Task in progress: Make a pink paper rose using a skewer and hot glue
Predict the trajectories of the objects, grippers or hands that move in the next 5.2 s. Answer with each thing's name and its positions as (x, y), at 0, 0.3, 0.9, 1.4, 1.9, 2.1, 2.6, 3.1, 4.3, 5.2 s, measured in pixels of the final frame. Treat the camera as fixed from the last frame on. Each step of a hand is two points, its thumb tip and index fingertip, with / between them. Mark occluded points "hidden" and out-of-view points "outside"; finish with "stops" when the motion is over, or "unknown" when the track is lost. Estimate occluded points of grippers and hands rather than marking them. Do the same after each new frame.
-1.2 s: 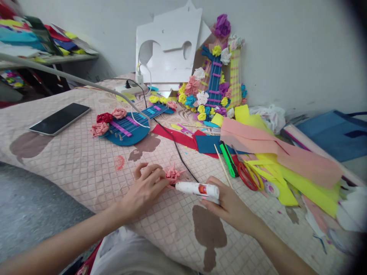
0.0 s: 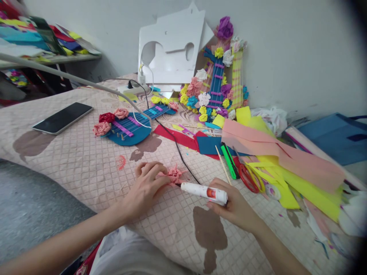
white hot glue gun: (206, 193) (208, 196) (214, 136) (199, 120) stops
left hand: (169, 183)/(173, 183) (170, 182)/(172, 182) (170, 180)/(171, 182) (170, 180)/(172, 181) (170, 180)/(172, 182) (170, 180)/(172, 182) (170, 181)/(172, 182) (171, 181)/(172, 179) (171, 177)/(174, 166) (171, 176)/(173, 165)
right hand: (207, 202)/(213, 204) (208, 205)/(214, 205) (210, 144)/(210, 144) (197, 127)/(199, 128) (198, 127)/(200, 125) (200, 129)/(202, 125) (188, 169)/(189, 155) (180, 182)/(181, 165) (180, 181)/(180, 164) (200, 169)/(198, 163)

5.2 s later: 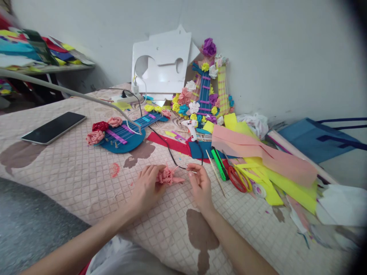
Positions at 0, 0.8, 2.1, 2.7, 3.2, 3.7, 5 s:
right hand: (191, 172)/(190, 167) (178, 183)/(173, 179) (189, 175)/(188, 174) (174, 183)/(172, 173) (173, 184)/(171, 174) (175, 185)/(173, 173) (201, 167)/(201, 166)

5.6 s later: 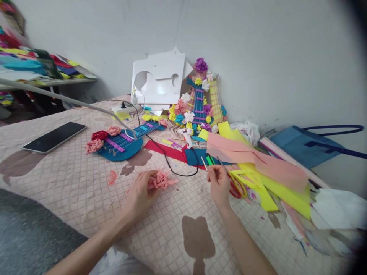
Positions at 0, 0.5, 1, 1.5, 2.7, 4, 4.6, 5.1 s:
right hand: (211, 168)/(210, 170) (209, 169)/(209, 166) (216, 169)/(219, 163) (222, 167)/(222, 168) (212, 170)/(218, 159) (213, 170)/(215, 160) (212, 171)/(211, 175) (207, 173)/(206, 167)

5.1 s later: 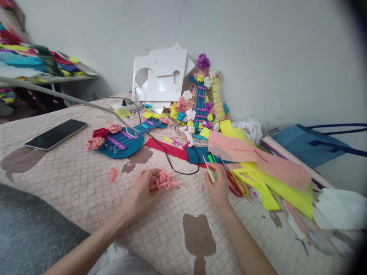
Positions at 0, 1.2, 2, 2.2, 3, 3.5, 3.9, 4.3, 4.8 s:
pink paper rose in progress: (163, 180) (164, 181) (165, 182) (165, 182) (165, 182) (165, 183) (165, 182) (166, 184) (170, 190)
wooden skewer: (210, 174) (210, 174) (210, 174) (210, 174) (210, 174) (210, 174) (211, 171) (211, 167) (198, 180)
left hand: (161, 186)/(161, 173) (162, 187)/(162, 174) (162, 188)/(163, 176) (161, 187)/(163, 177) (160, 190)/(162, 175) (152, 180)/(153, 173) (155, 180)/(157, 178) (154, 183)/(158, 179) (162, 192)/(163, 189)
right hand: (208, 171)/(207, 165) (202, 174)/(203, 166) (173, 190)/(171, 173) (173, 190)/(171, 174) (191, 179)/(190, 170) (214, 170)/(211, 169) (213, 174)/(212, 176) (212, 172)/(210, 172) (196, 180)/(192, 176)

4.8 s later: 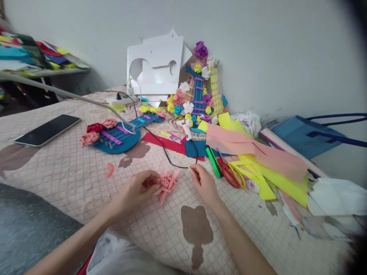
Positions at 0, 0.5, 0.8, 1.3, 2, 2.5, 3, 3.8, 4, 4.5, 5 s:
pink paper rose in progress: (167, 183) (168, 183) (172, 182) (175, 181) (175, 180) (176, 180) (177, 179) (177, 180) (177, 180) (177, 180) (181, 182)
wooden skewer: (193, 173) (182, 172) (186, 176) (179, 197) (187, 196) (182, 198) (181, 199) (181, 198) (179, 198) (182, 199) (183, 205)
left hand: (159, 186)/(160, 182) (159, 190)/(163, 186) (165, 187)/(167, 181) (169, 188)/(170, 182) (166, 189)/(169, 183) (172, 193)/(177, 191) (175, 194)/(178, 196) (174, 194)/(178, 199) (175, 195)/(179, 199) (172, 195)/(178, 198) (180, 197)/(183, 196)
right hand: (194, 173)/(189, 169) (187, 177)/(183, 172) (188, 181)/(187, 180) (182, 200)/(183, 207) (187, 198)/(187, 202) (186, 199)/(185, 203) (187, 199)/(184, 203) (185, 198)/(183, 201) (182, 200)/(181, 201) (189, 199)/(184, 201) (192, 202)/(186, 203)

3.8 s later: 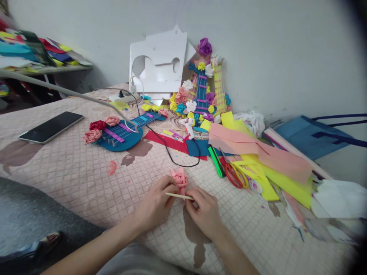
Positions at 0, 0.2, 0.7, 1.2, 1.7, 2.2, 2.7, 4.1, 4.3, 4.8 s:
pink paper rose in progress: (179, 179) (180, 179) (179, 178) (183, 181) (184, 181) (185, 181) (184, 182) stops
wooden skewer: (184, 197) (183, 197) (185, 198) (185, 203) (184, 204) (185, 205) (193, 198) (196, 206) (197, 206) (200, 207)
left hand: (177, 193)/(180, 198) (178, 194)/(182, 197) (174, 193)/(181, 197) (183, 196)/(185, 195) (185, 197)/(187, 197) (185, 196)/(187, 197) (182, 197)/(184, 200) (188, 204)/(192, 205) stops
right hand: (187, 197)/(185, 200) (184, 199)/(183, 200) (191, 198)/(187, 200) (195, 201)/(188, 202) (194, 201)/(188, 202) (192, 201)/(189, 203) (200, 202)/(197, 203) (194, 208)/(194, 210) (189, 208)/(190, 206) (193, 205)/(192, 208)

